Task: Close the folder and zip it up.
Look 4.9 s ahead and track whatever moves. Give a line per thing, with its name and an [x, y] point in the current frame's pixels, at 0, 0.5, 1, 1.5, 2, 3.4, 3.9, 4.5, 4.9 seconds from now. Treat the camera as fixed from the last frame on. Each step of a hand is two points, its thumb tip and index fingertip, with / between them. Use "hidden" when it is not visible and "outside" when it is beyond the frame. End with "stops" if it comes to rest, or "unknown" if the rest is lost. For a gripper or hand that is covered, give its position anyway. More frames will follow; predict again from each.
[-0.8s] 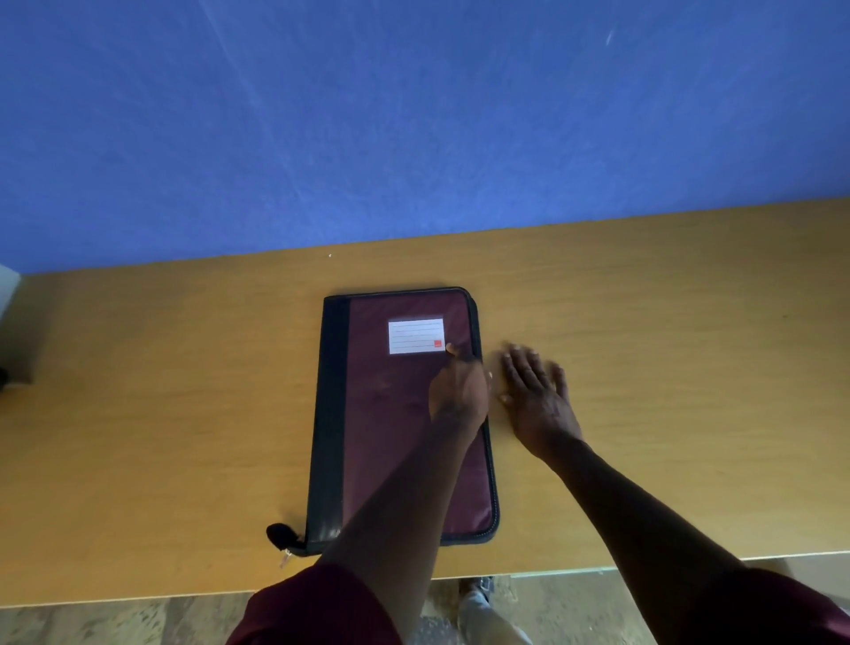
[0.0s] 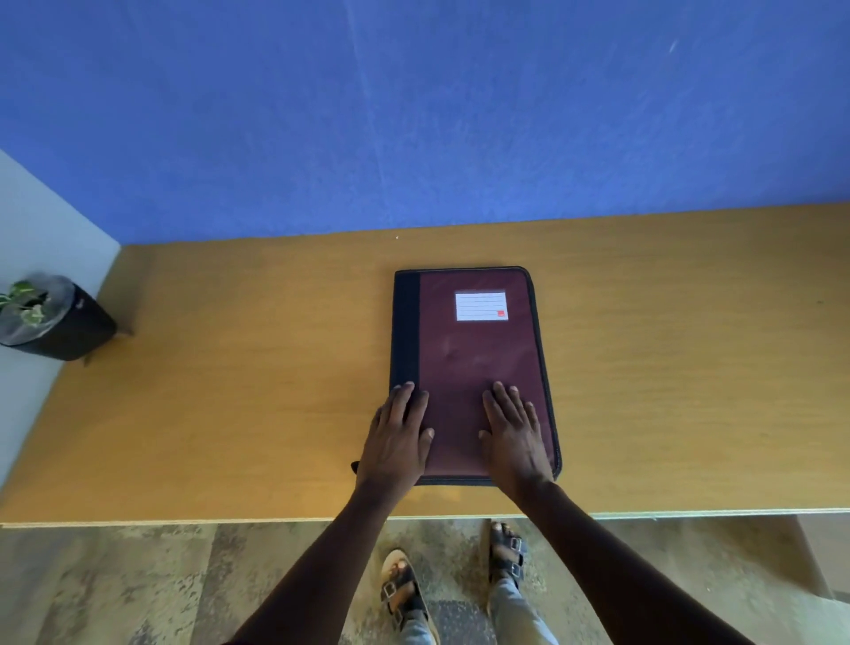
left hand: [429, 425]/[421, 392] [355, 484]/[381, 454] [356, 498]/[370, 480] [363, 489]/[373, 486] [369, 502]/[372, 491] [358, 495]/[355, 493] [358, 494]/[356, 490] [391, 444]/[376, 434] [418, 425]/[382, 356]
right hand: [483, 428]/[490, 386] [411, 486]/[405, 472] [352, 514]/[370, 491] [357, 499]/[371, 483] [377, 497]/[375, 484] [448, 495]/[441, 488] [524, 494]/[531, 489] [574, 462]/[571, 464] [570, 438]/[572, 438]

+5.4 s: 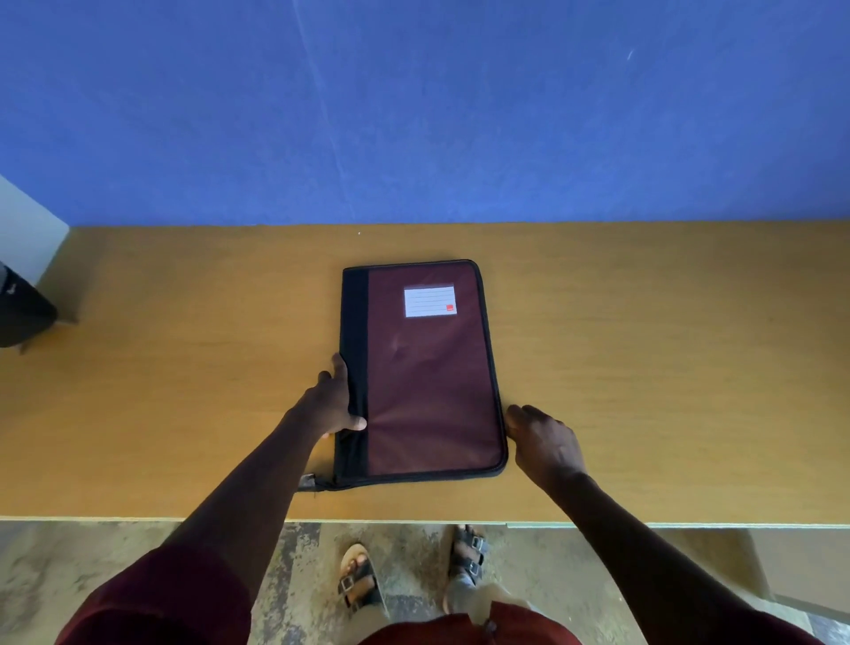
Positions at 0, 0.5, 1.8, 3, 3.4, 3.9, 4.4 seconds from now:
left hand: [364, 426]/[337, 351] [366, 430]/[338, 354] [378, 294]/[338, 270] [379, 290]/[345, 261] [377, 288]/[345, 258] [381, 319]/[349, 290] [392, 361]/[347, 322]
right hand: [516, 428]/[512, 423] [513, 373]/[508, 366] [485, 263]/[482, 256] [364, 258]/[365, 259] [381, 257]/[376, 259] [446, 308]/[459, 283] [464, 347]/[491, 325]

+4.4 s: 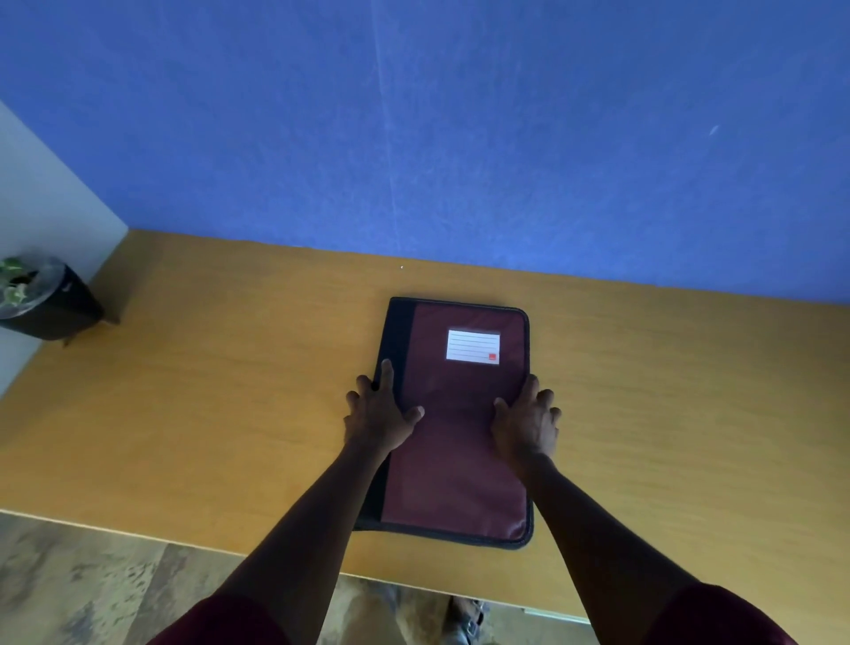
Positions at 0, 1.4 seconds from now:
maroon zip folder with black spine: [450, 415] [348, 344]
left hand: [422, 407]/[381, 359] [319, 340]/[287, 292]
right hand: [498, 403]/[529, 383] [390, 333]/[424, 312]

